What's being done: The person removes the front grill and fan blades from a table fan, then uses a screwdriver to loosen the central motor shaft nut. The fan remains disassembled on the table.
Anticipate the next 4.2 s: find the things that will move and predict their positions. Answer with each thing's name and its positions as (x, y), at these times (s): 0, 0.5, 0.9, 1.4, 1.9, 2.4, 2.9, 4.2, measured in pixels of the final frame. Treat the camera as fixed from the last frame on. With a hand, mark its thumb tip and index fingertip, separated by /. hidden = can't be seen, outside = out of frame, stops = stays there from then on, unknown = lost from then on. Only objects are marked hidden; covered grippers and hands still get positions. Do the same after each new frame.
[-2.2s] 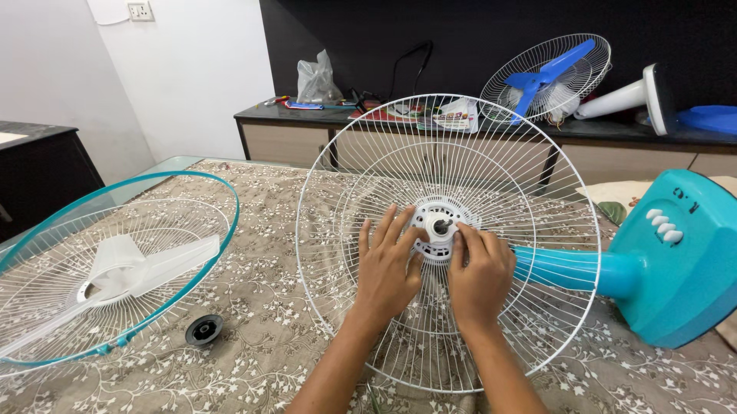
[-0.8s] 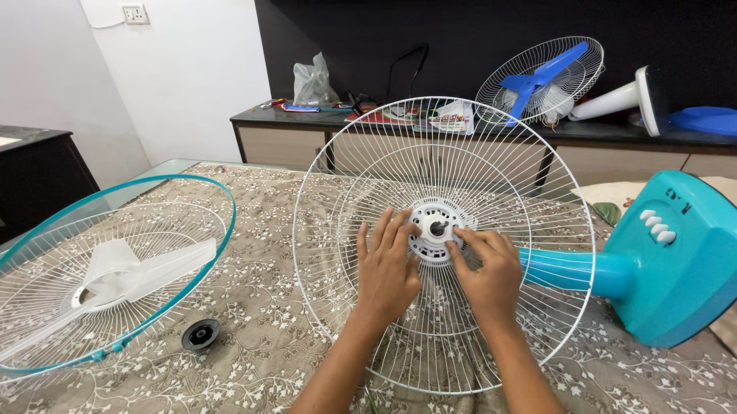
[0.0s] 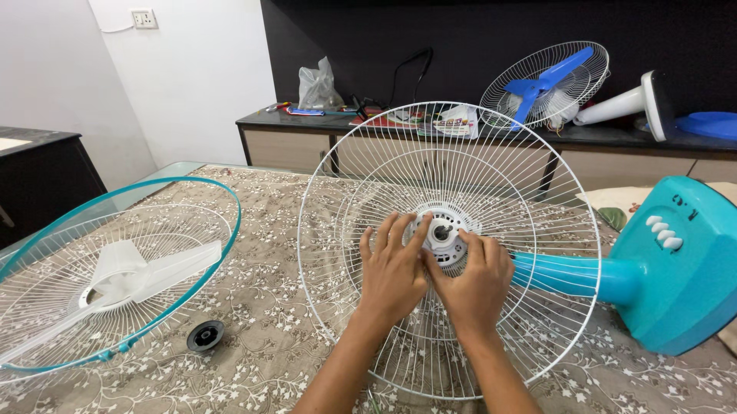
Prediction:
left hand: (416, 262)/(425, 214) (413, 265)/(419, 225) (416, 263)/(422, 239) (417, 260)/(427, 215) (416, 265)/(427, 217) (413, 267)/(420, 238) (414, 263)/(421, 217) (413, 266)/(424, 246)
right hand: (422, 254)/(461, 236) (441, 253)/(457, 227) (455, 245)/(455, 229) (425, 252)/(462, 235) (429, 251)/(459, 231) (454, 244)/(456, 227) (434, 253)/(465, 228) (460, 240)/(459, 228)

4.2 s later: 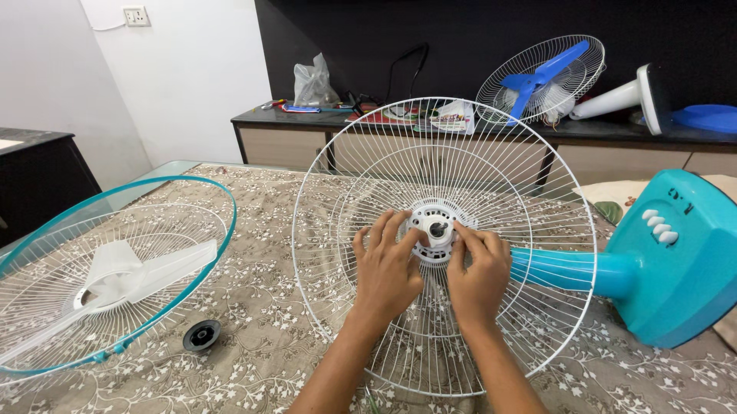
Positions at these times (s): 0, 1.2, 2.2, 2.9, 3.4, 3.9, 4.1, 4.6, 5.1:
left hand: (409, 264)/(420, 245) (411, 263)/(417, 244) (410, 263)/(417, 242) (413, 261)/(418, 215) (410, 263)/(416, 237) (409, 265)/(418, 241) (412, 264)/(415, 214) (408, 266)/(415, 235) (408, 265)/(421, 243)
right hand: (456, 238)/(455, 225) (451, 240)/(455, 230) (451, 240)/(458, 235) (424, 253)/(455, 239) (448, 243)/(453, 232) (449, 237)/(457, 229) (428, 253)/(464, 233) (448, 244)/(459, 237) (459, 241)/(455, 224)

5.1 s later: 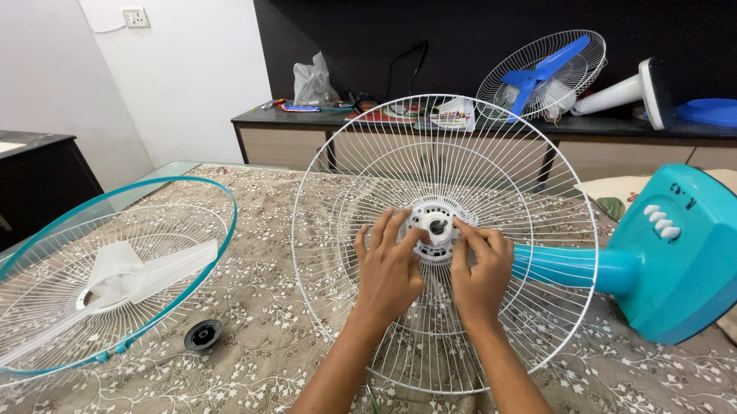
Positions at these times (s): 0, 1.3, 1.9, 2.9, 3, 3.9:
left hand: (408, 263)/(421, 241) (409, 262)/(418, 242) (410, 261)/(415, 228) (410, 259)/(419, 214) (411, 259)/(416, 218) (412, 259)/(415, 228)
right hand: (459, 238)/(455, 221) (448, 243)/(458, 216) (443, 243)/(457, 237) (427, 248)/(457, 238) (437, 247)/(457, 237) (433, 251)/(464, 227)

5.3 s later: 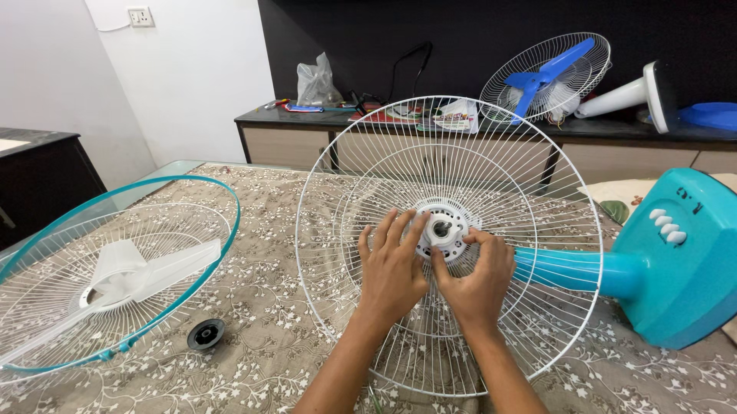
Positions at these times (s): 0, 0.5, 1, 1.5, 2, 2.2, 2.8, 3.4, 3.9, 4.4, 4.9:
left hand: (413, 263)/(422, 213) (415, 261)/(424, 215) (414, 263)/(422, 234) (415, 262)/(418, 230) (412, 263)/(420, 236) (413, 262)/(425, 244) (414, 262)/(421, 222) (412, 260)/(421, 241) (412, 263)/(416, 223) (412, 261)/(417, 225) (413, 259)/(423, 244)
right hand: (433, 251)/(466, 238) (435, 251)/(458, 242) (459, 244)/(461, 225) (436, 257)/(468, 226) (451, 246)/(465, 238) (459, 245)/(460, 237) (436, 250)/(462, 245) (455, 243)/(460, 229) (451, 247)/(464, 238) (445, 247)/(459, 241) (454, 244)/(456, 225)

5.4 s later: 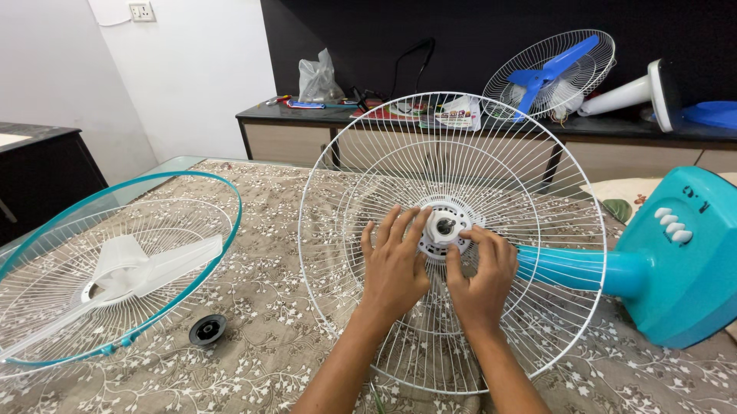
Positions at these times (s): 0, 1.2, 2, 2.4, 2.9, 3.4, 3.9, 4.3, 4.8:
white plastic lock nut: (444, 227) (446, 228) (446, 228) (447, 227) (451, 232) (445, 239) (438, 257) (432, 272) (405, 279)
white wire rear fan grill: (448, 235) (449, 236) (450, 235) (450, 235) (450, 239) (446, 244) (443, 256) stops
left hand: (416, 260)/(426, 211) (416, 259)/(423, 233) (417, 261)/(430, 243) (416, 259)/(429, 239) (420, 263)/(424, 226) (420, 267)/(421, 230) (414, 279)/(417, 240) (406, 285)/(413, 246) (391, 296)/(387, 271)
right hand: (451, 249)/(463, 236) (432, 247)/(466, 237) (455, 246)/(473, 233) (430, 244)/(467, 219) (434, 245)/(470, 228) (426, 254)/(464, 235) (421, 274)/(460, 251) (421, 293)/(452, 267) (387, 305)/(429, 273)

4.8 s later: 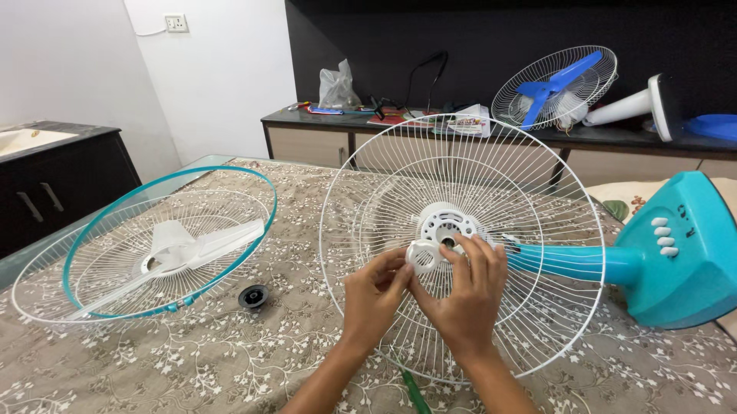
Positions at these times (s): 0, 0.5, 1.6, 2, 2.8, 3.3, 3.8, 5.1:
white plastic lock nut: (423, 256) (268, 265) (261, 253) (236, 262) (189, 281) stops
white wire rear fan grill: (454, 239) (453, 238) (451, 237) (452, 236) (454, 239) (448, 243) (440, 237) (478, 254)
left hand: (411, 270)/(407, 250) (247, 255)/(243, 248) (260, 267)/(259, 259) (188, 271)/(188, 267) (332, 255)/(318, 255) (337, 268)/(350, 267) (319, 267)/(340, 265) (319, 256)/(349, 252)
right hand: (406, 277)/(443, 252) (400, 289)/(409, 259) (408, 292)/(416, 263) (408, 290)/(417, 263) (556, 250)/(571, 238) (590, 266)/(571, 268) (570, 251)/(546, 256) (575, 258)/(553, 260)

